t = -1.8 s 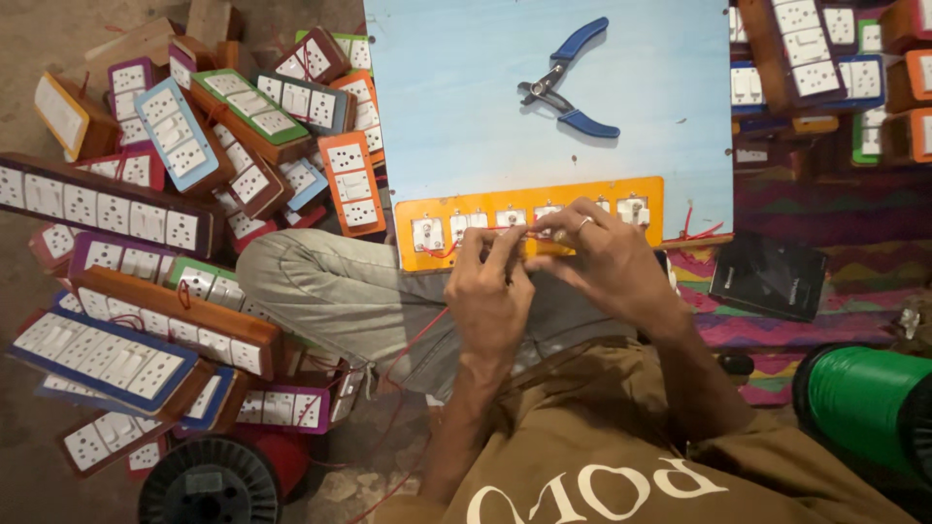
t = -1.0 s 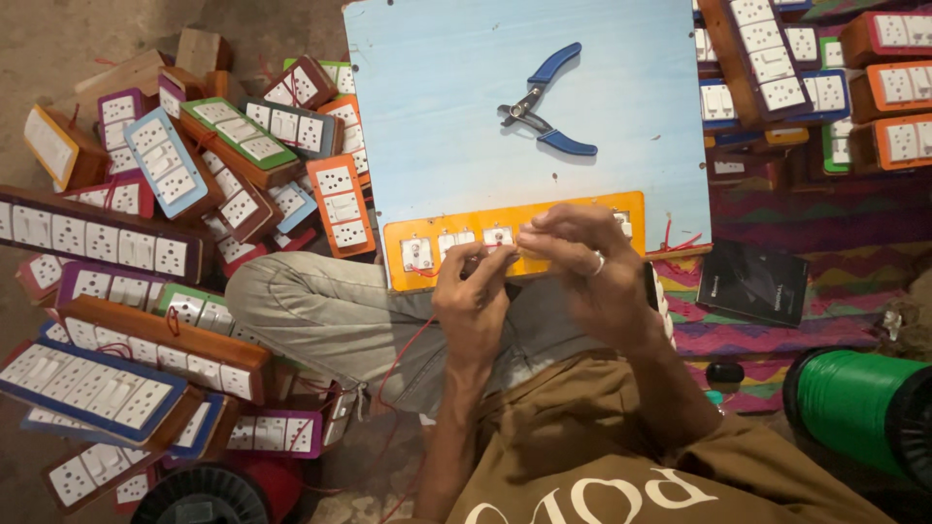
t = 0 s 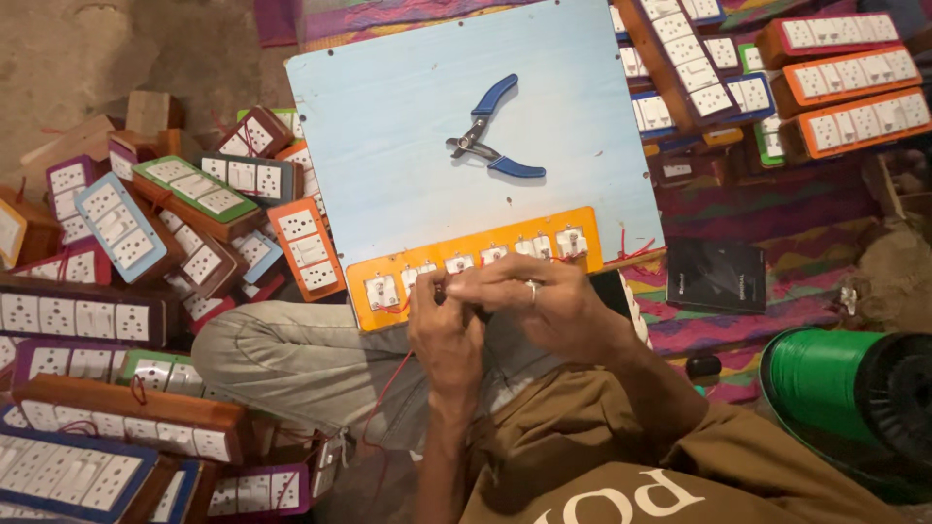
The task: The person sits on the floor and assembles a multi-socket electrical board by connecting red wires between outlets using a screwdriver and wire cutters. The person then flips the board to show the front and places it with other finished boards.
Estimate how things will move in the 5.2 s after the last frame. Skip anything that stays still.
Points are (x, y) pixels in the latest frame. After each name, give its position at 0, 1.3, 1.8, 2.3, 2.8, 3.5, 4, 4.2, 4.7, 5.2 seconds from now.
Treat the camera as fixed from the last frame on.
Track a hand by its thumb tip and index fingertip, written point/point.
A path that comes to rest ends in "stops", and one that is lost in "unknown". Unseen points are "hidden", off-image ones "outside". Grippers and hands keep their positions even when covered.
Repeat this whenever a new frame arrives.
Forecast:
blue-handled wire cutters: (485, 138) (541, 121) (497, 316) (419, 329) (424, 327) (471, 333) (498, 297) (509, 291) (516, 293) (543, 268)
amber-handled screwdriver: (469, 291) (463, 225) stops
red wire: (412, 346) (409, 345) (414, 303) (385, 308) (387, 308) (405, 314) (445, 276) (464, 270) (465, 278) (465, 278)
left hand: (474, 308)/(466, 273) (468, 299)/(476, 273) (413, 309)/(400, 298) (385, 316)/(368, 310) (385, 314)/(371, 312) (419, 321)/(388, 350) (454, 279)/(434, 294) (463, 279)/(426, 295) (472, 283)/(435, 301) (479, 268)/(443, 294)
right hand: (492, 305)/(460, 284) (528, 162)/(542, 85) (513, 331)/(503, 336) (417, 347)/(416, 338) (418, 345)/(422, 333) (461, 354)/(458, 321) (487, 310)/(485, 252) (507, 309)/(499, 258) (508, 314)/(498, 261) (520, 289)/(521, 272)

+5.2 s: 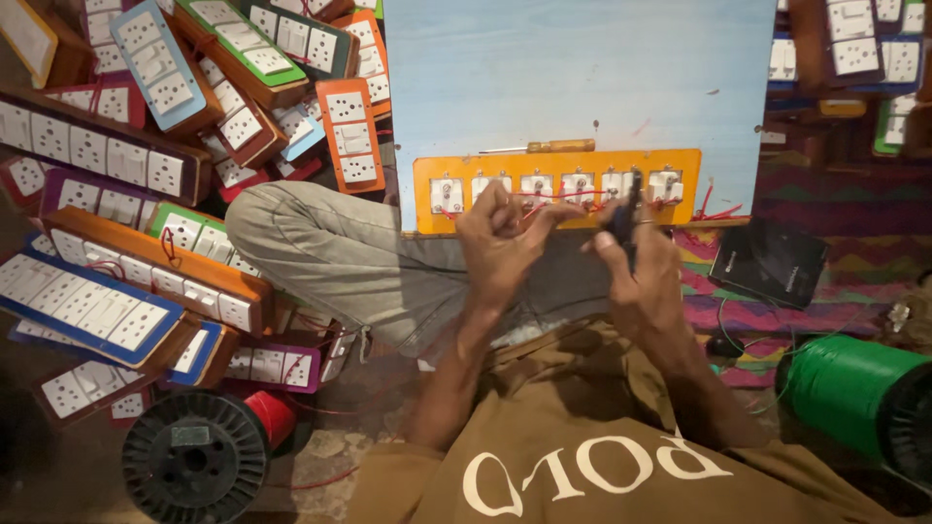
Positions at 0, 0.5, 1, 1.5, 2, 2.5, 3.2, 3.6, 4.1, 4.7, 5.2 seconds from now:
blue-handled wire cutters: (625, 215) (562, 45) stops
amber-handled screwdriver: (543, 147) (552, 149) (470, 200) (438, 224) (455, 234) (537, 249) (509, 247) (505, 238) (507, 234) (465, 237) (438, 232)
red wire: (542, 208) (517, 224) (517, 224) (508, 226) (499, 228) (490, 230) (456, 224) (454, 221) (460, 217) (461, 212) hidden
left hand: (560, 200)/(513, 221) (469, 213)/(442, 213) (476, 216)/(442, 206) (457, 218)/(427, 208) (458, 233)/(437, 210) (466, 219)/(437, 218) (429, 233)/(422, 219) (433, 238)/(432, 217) (440, 235)/(444, 204) (440, 243)/(446, 202) (447, 241)/(447, 218)
right hand: (598, 233)/(602, 214) (568, 148)/(574, 139) (498, 165)/(496, 145) (463, 234)/(444, 220) (476, 243)/(444, 245) (493, 244)/(503, 228) (478, 231)/(481, 219) (475, 218)/(482, 207) (477, 217)/(483, 208) (472, 241)/(475, 201) (452, 240)/(444, 235)

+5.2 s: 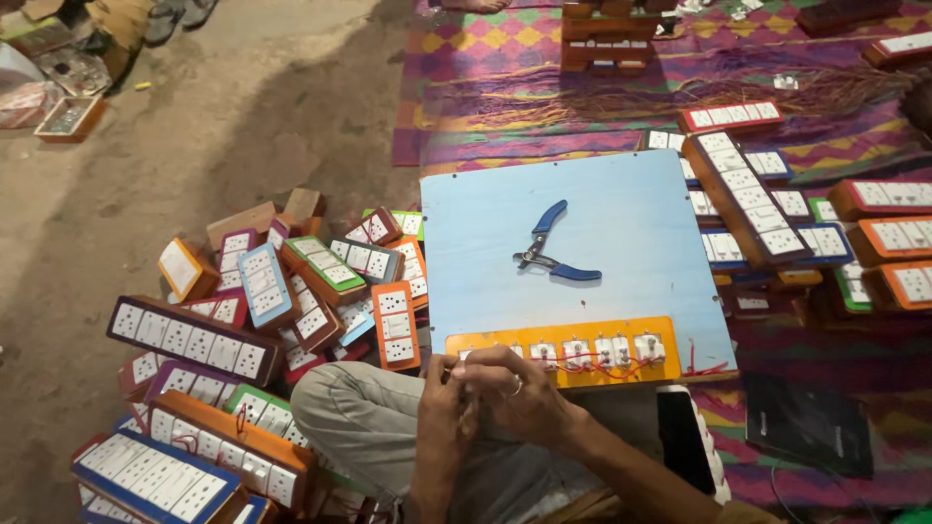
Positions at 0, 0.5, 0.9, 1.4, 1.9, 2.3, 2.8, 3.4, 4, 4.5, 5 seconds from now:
red wire: hidden hidden hidden hidden hidden hidden hidden hidden hidden (462, 376) (445, 392)
right hand: (476, 381)/(468, 373) (474, 386)/(460, 381) (480, 387)/(460, 367) (483, 391)/(463, 382) (488, 375)/(480, 380) (482, 374)/(465, 362) (481, 383)/(477, 375) (488, 389)/(464, 374) (479, 381)/(481, 353) (485, 373)/(478, 349) (488, 383)/(463, 369)

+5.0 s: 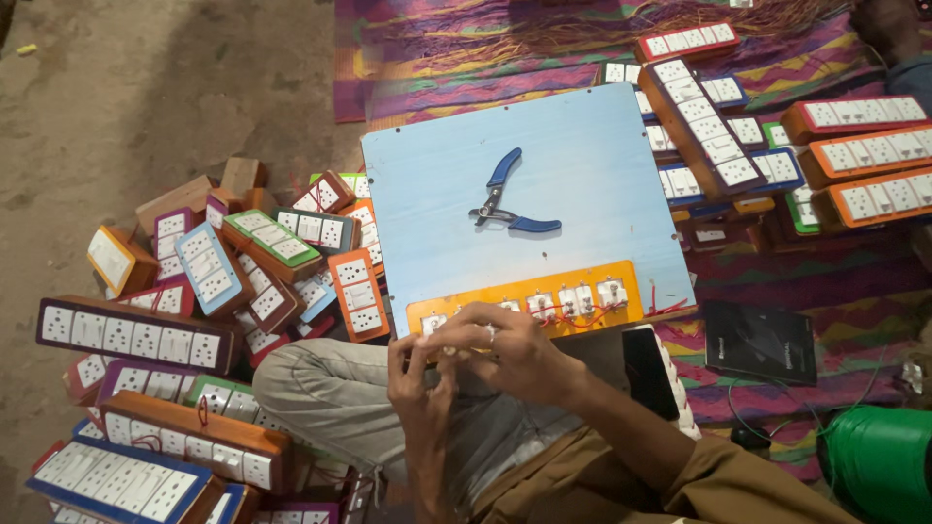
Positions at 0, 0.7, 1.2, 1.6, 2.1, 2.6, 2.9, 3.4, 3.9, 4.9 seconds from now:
blue-handled wire cutters: (504, 202) (504, 202) (504, 202) (504, 202) (504, 202) (504, 202) (505, 196) (579, 163) (615, 331) (622, 303)
amber-handled screwdriver: (441, 349) (435, 353) (447, 365) (445, 358) (523, 274) stops
red wire: (415, 364) (407, 421) (408, 437) (417, 374) (469, 384) (554, 283) (521, 230) (526, 237) (566, 229) (488, 363)
left hand: (451, 350)/(433, 338) (453, 356)/(428, 334) (458, 365)/(438, 362) (448, 356)/(444, 330) (477, 421)/(479, 405) (535, 363)/(543, 343) (566, 313)/(560, 297) (569, 305)/(558, 304) (587, 314)/(582, 313) (595, 277)/(589, 268)
right hand: (455, 353)/(426, 342) (449, 357)/(421, 344) (458, 371)/(424, 353) (452, 355)/(446, 333) (525, 305)/(526, 297) (556, 322)/(555, 327) (515, 219)/(512, 208) (570, 186)/(578, 144) (611, 358)/(602, 329) (594, 308)/(602, 266)

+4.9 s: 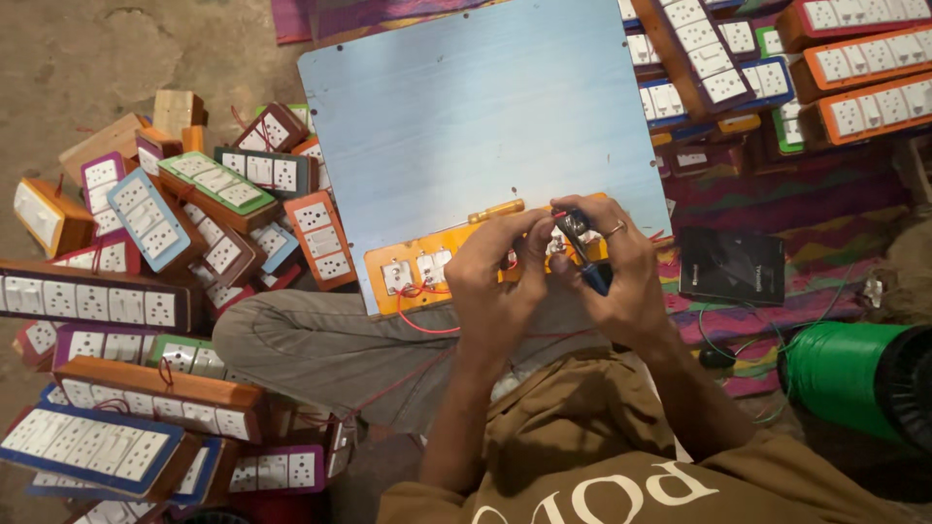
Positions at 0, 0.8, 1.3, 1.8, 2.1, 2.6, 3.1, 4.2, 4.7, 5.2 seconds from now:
blue-handled wire cutters: (581, 250) (496, 166) (481, 128) stops
amber-handled screwdriver: (485, 215) (485, 215) (531, 175) (529, 179) (527, 182) (525, 185) (519, 195) (577, 224) stops
red wire: (430, 329) (427, 351) (410, 367) (401, 361) (401, 358) (401, 355) (416, 350) stops
left hand: (551, 221)/(543, 211) (504, 273)/(514, 288) (518, 270)/(529, 236) (520, 262)/(523, 238) (528, 256)/(524, 248) (530, 258)/(522, 252) (533, 251)/(527, 237) (550, 239)/(543, 231) stops
right hand: (551, 255)/(561, 205) (485, 205)/(492, 142) (542, 166)/(552, 151) (543, 166)/(557, 163) (539, 170)/(553, 167) (538, 172)/(552, 170) (530, 181)/(546, 170) (580, 222)/(595, 207) (591, 225)/(581, 216) (572, 231)/(579, 212)

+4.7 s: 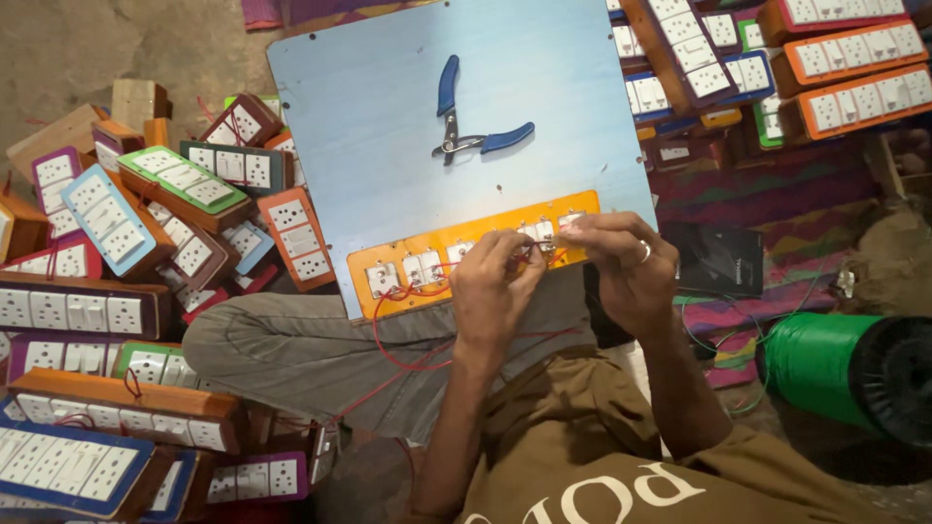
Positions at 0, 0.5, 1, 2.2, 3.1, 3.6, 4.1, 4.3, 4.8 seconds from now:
orange socket panel: (476, 255) (476, 255) (476, 255) (476, 255) (361, 272) (323, 221) (291, 178) (329, 218) (365, 313)
amber-handled screwdriver: (568, 240) (562, 236) (566, 250) (586, 184) hidden hidden (478, 191) stops
red wire: (396, 361) (395, 362) (397, 364) (406, 359) (400, 228) (464, 171) (425, 276) (431, 360) (452, 426)
left hand: (537, 251)/(528, 241) (539, 248)/(533, 236) (538, 251)/(531, 236) (540, 267)/(529, 227) (318, 296)/(355, 214) unknown
right hand: (582, 233)/(572, 226) (562, 239)/(570, 222) (561, 250)/(564, 226) (578, 170)/(613, 156) (454, 239)/(441, 268) (448, 177)/(429, 167) (463, 314)/(460, 291) (495, 343)/(483, 316) (501, 357)/(462, 335)

